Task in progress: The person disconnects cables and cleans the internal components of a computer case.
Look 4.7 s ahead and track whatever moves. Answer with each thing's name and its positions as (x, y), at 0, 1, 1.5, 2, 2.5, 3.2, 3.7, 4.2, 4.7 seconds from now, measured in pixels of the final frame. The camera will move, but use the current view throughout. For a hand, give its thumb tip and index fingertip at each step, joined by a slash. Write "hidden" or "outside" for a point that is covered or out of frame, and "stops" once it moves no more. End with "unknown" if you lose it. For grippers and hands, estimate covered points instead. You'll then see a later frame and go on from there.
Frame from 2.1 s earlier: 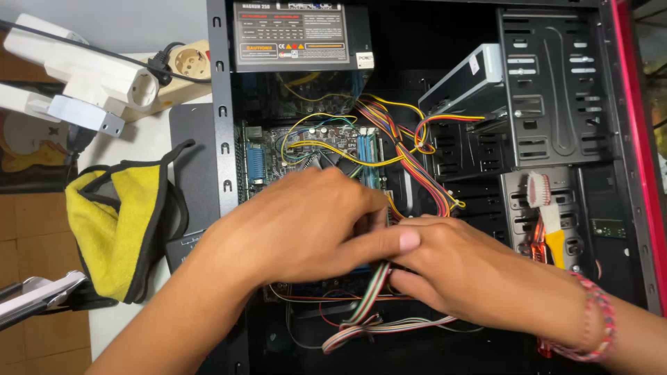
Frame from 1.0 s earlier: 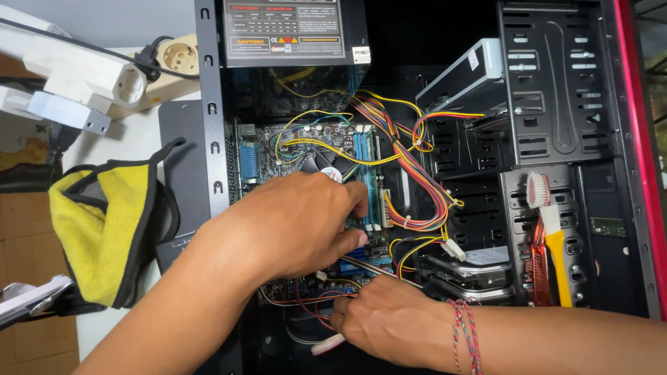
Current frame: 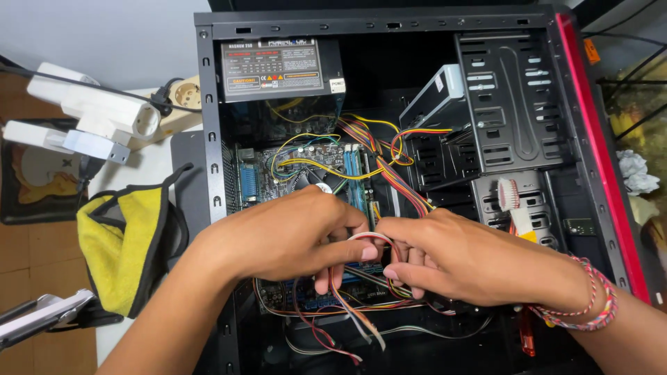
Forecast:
bundle of thin multicolored wires with small black connectors: (367, 237) (372, 257) (399, 257) (391, 274) (380, 220) (368, 238) (367, 241) (366, 244) (371, 241)
left hand: (374, 253)/(350, 267) (377, 213)/(364, 226) (391, 270)/(400, 212) (406, 266)/(379, 246) (372, 235)/(355, 225) (365, 249)/(352, 235) (369, 247)/(354, 236) (369, 247)/(357, 234) (372, 244)/(360, 234)
right hand: (387, 274)/(390, 265) (413, 272)/(401, 268) (416, 243)/(421, 229) (414, 235)/(411, 227) (410, 253)/(410, 212) (429, 365)/(437, 363) unknown

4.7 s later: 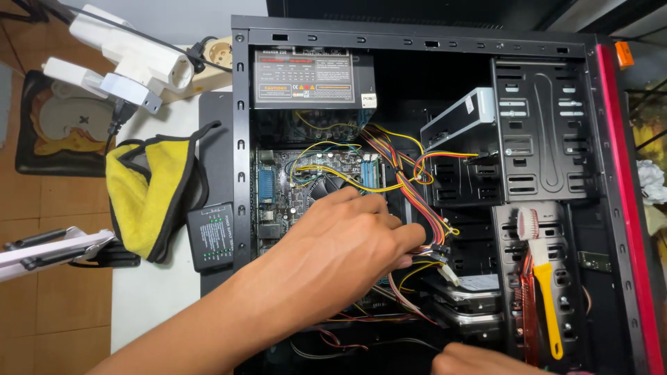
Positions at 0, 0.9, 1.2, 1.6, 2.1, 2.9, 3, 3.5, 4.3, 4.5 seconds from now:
bundle of thin multicolored wires with small black connectors: (406, 260) (411, 247) (408, 244) (406, 259) (389, 281) (393, 278) (391, 274) (388, 268) (388, 247) (384, 251)
translucent red toothbrush: (527, 283) (527, 283) (527, 283) (527, 283) (527, 283) (572, 289) (568, 286) (560, 296) (559, 233) (562, 227)
left hand: (407, 263)/(395, 251) (403, 258)/(384, 249) (403, 262)/(385, 251) (395, 273)/(380, 260) (383, 283)/(387, 262) (392, 279)/(376, 268) (392, 276)/(376, 265) (392, 258)/(399, 248) (402, 229)/(403, 229) (394, 217)/(397, 230)

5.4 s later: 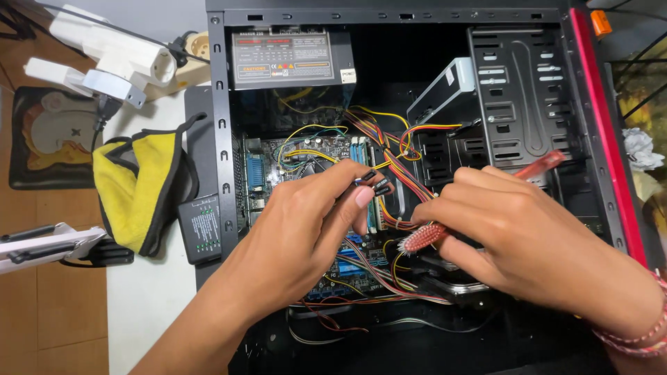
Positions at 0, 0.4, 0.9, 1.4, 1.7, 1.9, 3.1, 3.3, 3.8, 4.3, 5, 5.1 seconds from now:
bundle of thin multicolored wires with small black connectors: (357, 229) (349, 224) (348, 222) (343, 229) (340, 235) (337, 243) (342, 244) (342, 241) (344, 249) (355, 240) (363, 235) (361, 236)
translucent red toothbrush: (479, 203) (418, 302) (397, 318) (352, 346) (344, 339) (345, 337) (348, 318) (345, 317) (455, 291) (581, 265) (488, 232) (484, 230)
left hand: (366, 191)/(370, 188) (363, 186)/(348, 188) (360, 183)/(349, 182) (354, 184)/(351, 164) (352, 188)/(349, 167) (352, 190)/(349, 170) (355, 186)/(354, 169) (354, 183)/(349, 178) (359, 187)/(366, 168) (369, 185)/(374, 176) (383, 194)/(383, 182) (387, 194)/(384, 183)
right hand: (432, 250)/(424, 226) (425, 304)/(392, 275) (410, 331)/(397, 321) (388, 345)/(368, 340) (372, 336)/(340, 329) (363, 316)/(343, 309) (360, 327)/(363, 320) (356, 326)/(346, 309) (416, 299)/(414, 289) (468, 210)/(449, 207) (393, 220)/(386, 212) (393, 220)/(384, 207)

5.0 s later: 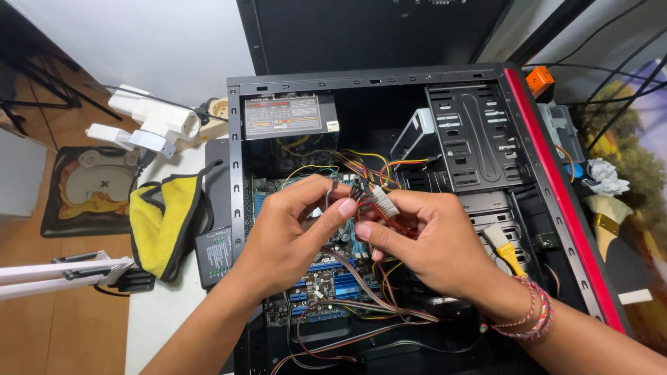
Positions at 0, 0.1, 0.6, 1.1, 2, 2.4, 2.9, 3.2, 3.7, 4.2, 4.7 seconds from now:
bundle of thin multicolored wires with small black connectors: (339, 245) (337, 245) (327, 243) (327, 244) (327, 244) (326, 239) (325, 241) (325, 241) (324, 242) stops
translucent red toothbrush: (409, 224) (406, 223) (422, 179) (402, 193) (407, 178) (429, 164) (433, 177) (424, 185) (412, 189) (403, 204) (405, 189)
left hand: (351, 210)/(353, 202) (353, 209)/(353, 203) (347, 204)/(351, 201) (349, 205)/(352, 207) (346, 201)/(345, 208) (343, 202)/(346, 192) (341, 199)/(343, 201) (342, 203)/(342, 203) (342, 203)/(343, 202) (337, 193)/(339, 193) (336, 194)/(337, 194)
right hand: (361, 231)/(358, 227) (362, 232)/(356, 223) (416, 183)/(392, 167) (401, 198)/(381, 172) (404, 188)/(386, 162) (424, 173)/(415, 158) (405, 201)/(389, 190) (401, 200)/(386, 189) (398, 205)/(385, 188) (390, 215)/(382, 192) (392, 203)/(383, 180)

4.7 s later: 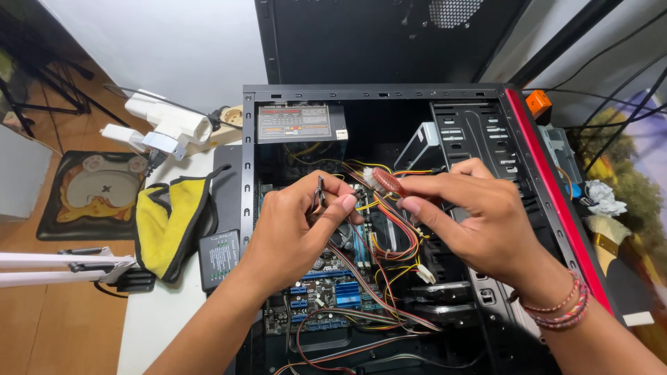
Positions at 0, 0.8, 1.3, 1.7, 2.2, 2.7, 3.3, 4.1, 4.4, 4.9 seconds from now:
bundle of thin multicolored wires with small black connectors: (332, 243) (334, 244) (334, 245) (334, 249) (344, 241) (341, 236) (324, 243) (321, 223) (326, 226) (338, 240)
translucent red toothbrush: (417, 196) (416, 193) (433, 192) (425, 187) (494, 211) (518, 224) (538, 248) (515, 233) stops
left hand: (350, 199)/(350, 199) (348, 200)/(348, 205) (349, 203)/(351, 202) (350, 203)/(350, 205) (346, 202)/(346, 197) (347, 205)/(346, 197) (336, 207)/(340, 199) (325, 197)/(325, 191) (333, 200)/(332, 197) (350, 220)/(347, 216)
right hand: (404, 210)/(397, 187) (405, 204)/(390, 186) (407, 206)/(392, 190) (410, 200)/(395, 185) (471, 177)/(476, 163) (512, 200)/(524, 195) (528, 215)/(547, 223) (356, 337)/(348, 325) (355, 324)/(340, 312) (356, 353)/(328, 340)

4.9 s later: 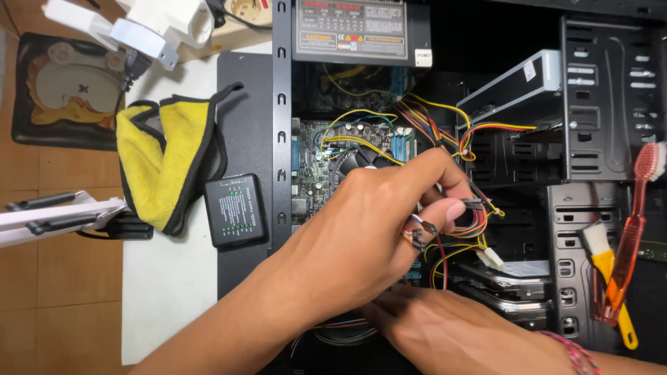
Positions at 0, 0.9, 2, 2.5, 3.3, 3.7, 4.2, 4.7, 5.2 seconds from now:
bundle of thin multicolored wires with small black connectors: (436, 229) (446, 242) (434, 289) (428, 287) (426, 280) (442, 285) (469, 287) (454, 274) (448, 245)
left hand: (462, 204)/(450, 196) (468, 211)/(443, 206) (368, 318)/(373, 286) (346, 346)/(375, 324) (350, 341)/(360, 316) (399, 311)/(384, 295) (458, 267)/(452, 253) (469, 273)/(465, 255) (469, 238)/(454, 227)
right hand: (406, 337)/(371, 316) (485, 223)/(484, 191) (511, 272)/(499, 253) (495, 272)/(470, 251) (508, 301)/(490, 272) (515, 305)/(493, 269) (520, 291)/(503, 253) (492, 255)/(482, 229) (481, 232)/(469, 196)

